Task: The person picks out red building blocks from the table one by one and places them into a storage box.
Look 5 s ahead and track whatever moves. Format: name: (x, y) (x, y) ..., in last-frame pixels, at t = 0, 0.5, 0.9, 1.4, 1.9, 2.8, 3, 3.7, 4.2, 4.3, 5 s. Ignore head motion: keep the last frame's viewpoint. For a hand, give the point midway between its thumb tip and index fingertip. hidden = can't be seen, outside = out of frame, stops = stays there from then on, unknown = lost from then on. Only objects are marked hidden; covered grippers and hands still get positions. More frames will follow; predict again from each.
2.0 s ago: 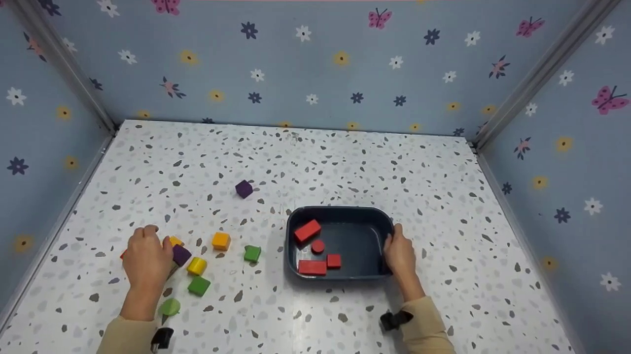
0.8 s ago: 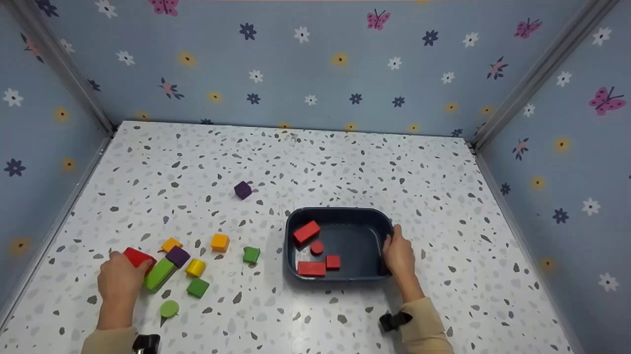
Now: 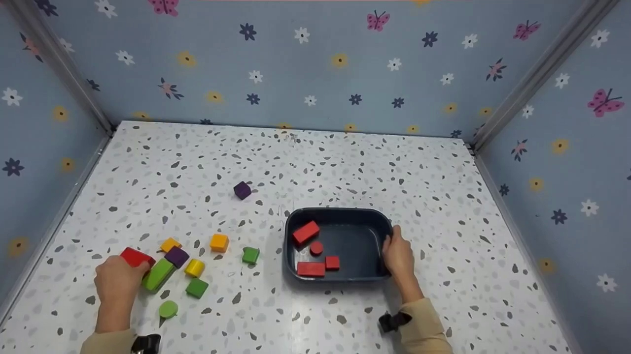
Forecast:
small red square block: hidden hidden (173, 251) (217, 243) (259, 235) (320, 234) (329, 234) (338, 234) (339, 242) stops
left hand: (129, 263) (141, 255) (167, 246) (209, 238) (255, 231) (315, 229) (324, 229) (334, 229) (333, 234) (332, 235) (328, 239)

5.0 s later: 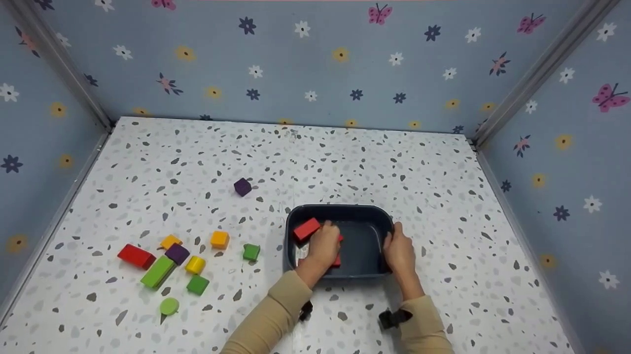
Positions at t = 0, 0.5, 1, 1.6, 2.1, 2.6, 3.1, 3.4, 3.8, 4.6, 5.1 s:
long red rectangular block: (137, 257) (137, 257) (137, 257) (137, 257) (137, 257) (137, 257) hidden hidden hidden (137, 255) (141, 244)
left hand: (329, 236) (329, 227) (316, 220) (267, 217) (215, 219) (167, 222) (137, 230) (128, 236) (122, 240) (127, 250) (133, 237)

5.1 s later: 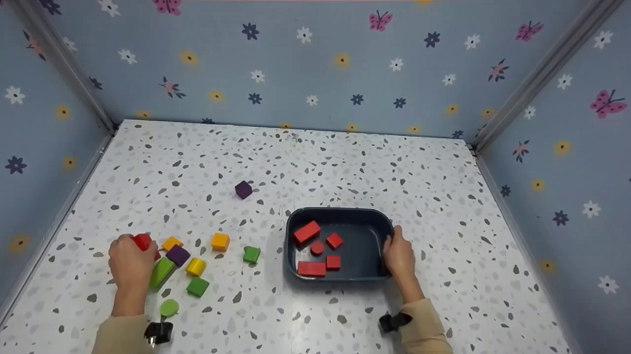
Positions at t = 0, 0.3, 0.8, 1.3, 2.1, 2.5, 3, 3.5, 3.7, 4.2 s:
long red rectangular block: (142, 245) (159, 238) (194, 237) (232, 235) (307, 236) (336, 244) (354, 250) (361, 254) stops
left hand: (135, 239) (153, 229) (188, 225) (230, 224) (304, 226) (333, 234) (352, 241) (357, 248) (355, 249) (352, 251)

